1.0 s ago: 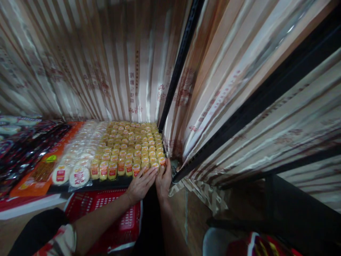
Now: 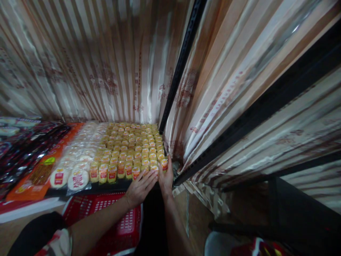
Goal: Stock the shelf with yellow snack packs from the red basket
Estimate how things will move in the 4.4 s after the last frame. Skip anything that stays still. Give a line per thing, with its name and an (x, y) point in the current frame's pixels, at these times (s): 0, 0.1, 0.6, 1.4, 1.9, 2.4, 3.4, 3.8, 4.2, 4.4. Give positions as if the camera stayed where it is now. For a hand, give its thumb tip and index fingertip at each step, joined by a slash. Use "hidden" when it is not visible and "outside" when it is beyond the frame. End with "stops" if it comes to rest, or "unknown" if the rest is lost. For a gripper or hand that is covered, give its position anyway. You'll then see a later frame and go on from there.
left hand: (149, 185)/(158, 178) (149, 185)/(157, 179) (148, 186)/(157, 179) (155, 162)/(161, 155) (157, 160)/(161, 155) (142, 197)/(149, 193) (143, 194)/(149, 184) (144, 195)/(149, 186) (134, 201)/(140, 191) (132, 200)/(139, 189)
right hand: (160, 164)/(168, 155) (160, 163)/(169, 155) (166, 164)/(169, 156) (157, 167)/(168, 157) (159, 164)/(168, 156) (158, 163)/(168, 155) (159, 163)/(167, 157) (162, 164)/(168, 157) (161, 175)/(169, 166) (154, 182)/(164, 172)

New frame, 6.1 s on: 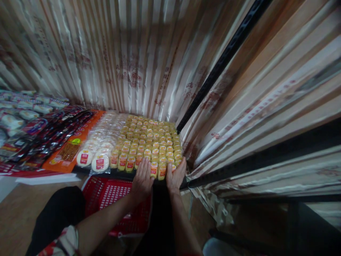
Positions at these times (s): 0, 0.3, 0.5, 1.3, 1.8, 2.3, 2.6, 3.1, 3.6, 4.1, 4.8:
left hand: (151, 176)/(151, 163) (156, 173)/(156, 160) (159, 170)/(158, 157) (163, 174)/(160, 159) (165, 176)/(165, 162) (164, 175)/(165, 162) (164, 175)/(164, 162) (161, 178)/(162, 165) (137, 181)/(138, 169) (138, 176)/(139, 164) (148, 174)/(149, 160)
right hand: (170, 164)/(184, 158) (177, 164)/(186, 157) (179, 162)/(186, 155) (179, 160)/(185, 155) (179, 159)/(184, 153) (179, 159)/(184, 153) (180, 159)/(184, 153) (182, 163)/(187, 157) (151, 181)/(159, 169) (145, 172)/(151, 161) (152, 175)/(167, 166)

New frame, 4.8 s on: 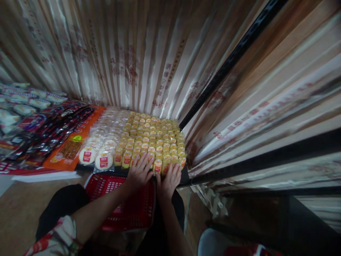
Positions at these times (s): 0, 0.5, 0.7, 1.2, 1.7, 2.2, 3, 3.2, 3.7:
left hand: (153, 172)/(153, 159) (154, 171)/(155, 159) (155, 171)/(156, 159) (157, 169)/(155, 153) (158, 162)/(158, 148) (160, 162)/(159, 149) (160, 162)/(163, 151) (161, 162)/(164, 151) (165, 151)/(165, 142)
right hand: (156, 173)/(172, 165) (156, 169)/(173, 162) (156, 170)/(174, 163) (156, 169)/(171, 161) (157, 167)/(167, 160) (158, 167)/(170, 160) (167, 162)/(183, 160) (169, 159)/(188, 161) (169, 157)/(185, 158)

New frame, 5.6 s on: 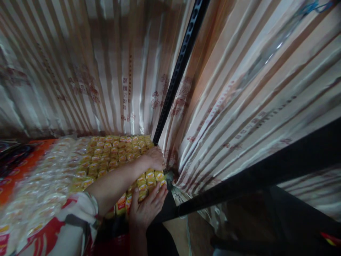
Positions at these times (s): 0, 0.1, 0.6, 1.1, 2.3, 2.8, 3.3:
left hand: (165, 165)/(161, 164) (164, 166)/(159, 165) (164, 166)/(159, 164) (162, 162)/(159, 164) (146, 248)/(155, 224) outside outside/(89, 225)
right hand: (137, 189)/(161, 184) (137, 189)/(161, 183) (138, 188)/(160, 183) (140, 189)/(161, 183) (144, 214)/(155, 200) (143, 246)/(153, 220) (116, 237)/(121, 209)

